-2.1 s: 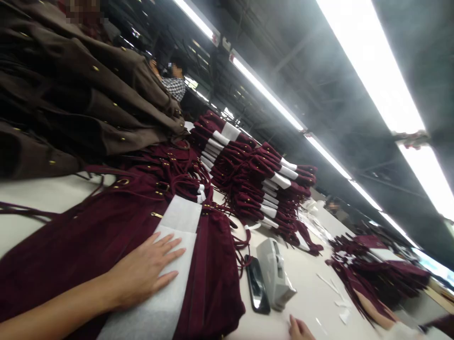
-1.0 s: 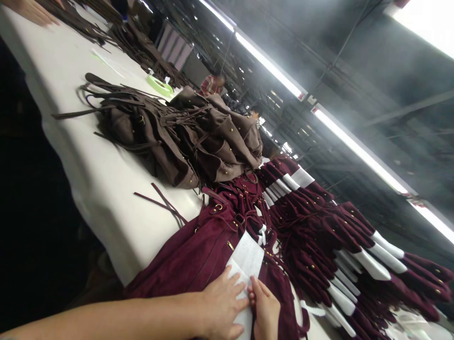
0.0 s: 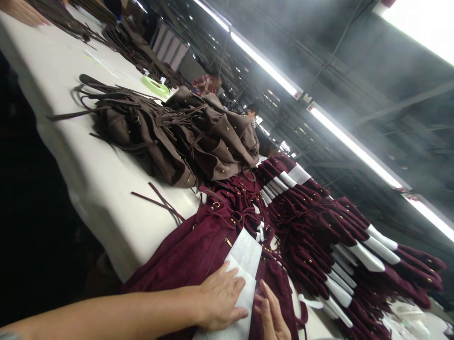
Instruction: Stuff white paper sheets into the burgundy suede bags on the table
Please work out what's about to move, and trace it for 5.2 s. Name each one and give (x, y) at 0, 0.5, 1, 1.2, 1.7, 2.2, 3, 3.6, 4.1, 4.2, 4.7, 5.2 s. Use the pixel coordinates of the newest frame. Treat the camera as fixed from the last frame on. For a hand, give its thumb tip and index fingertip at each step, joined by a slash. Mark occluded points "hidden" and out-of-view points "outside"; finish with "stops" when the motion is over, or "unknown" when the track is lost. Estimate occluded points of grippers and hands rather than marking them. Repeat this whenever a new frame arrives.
piece of clear tape: (255, 278) (249, 285) (251, 292) (251, 294) (247, 288) (252, 289) (256, 282) (250, 274) (247, 273) (247, 273) (246, 275) (246, 279)
left hand: (249, 314)/(247, 283) (244, 303)/(243, 305) (242, 302)/(241, 309) (243, 301)/(243, 307) (243, 302)/(247, 303) (241, 300)/(244, 301) (239, 311)/(244, 300) stops
right hand: (267, 301)/(264, 285) (255, 310)/(250, 292) (267, 305)/(264, 296) (256, 306)/(252, 301) (249, 294)/(247, 290) (252, 296)/(249, 296) (260, 279)/(260, 281) (252, 273)/(251, 281) (247, 271)/(250, 279) (248, 271)/(250, 279) (245, 271)/(253, 282) (244, 280)/(253, 287)

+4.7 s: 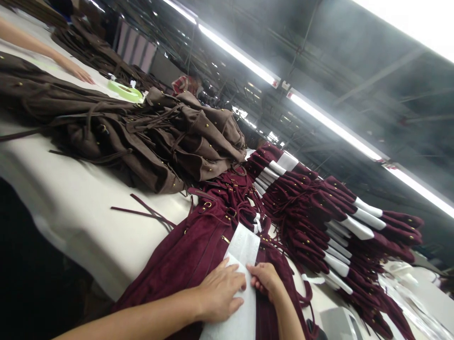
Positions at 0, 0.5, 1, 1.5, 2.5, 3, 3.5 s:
white paper sheet: (234, 281) (234, 283) (236, 290) (240, 297) (239, 294) (239, 297) (239, 277)
piece of clear tape: hidden hidden hidden hidden outside (324, 333) (259, 267)
left hand: (242, 305)/(246, 293) (242, 305)/(246, 293) (240, 302)/(246, 293) (243, 295)/(246, 292) (243, 296)/(245, 291) (242, 295)/(246, 294) (243, 303)/(244, 299)
right hand: (245, 264)/(255, 273) (246, 272)/(255, 277) (246, 296)/(258, 271) outside outside unknown

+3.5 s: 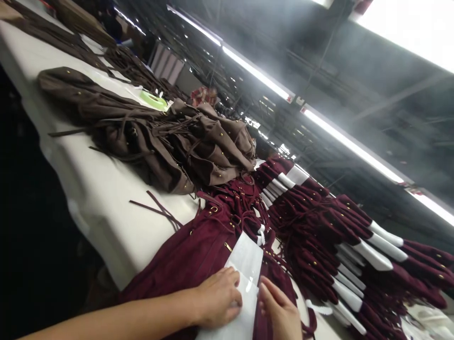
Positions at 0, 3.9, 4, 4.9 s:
white paper sheet: (238, 288) (238, 292) (237, 291) (236, 278)
piece of clear tape: (260, 280) (234, 281) (234, 281) hidden
left hand: (240, 316)/(241, 312) (230, 317)/(225, 317) (229, 318)/(226, 316) (230, 322)/(225, 314)

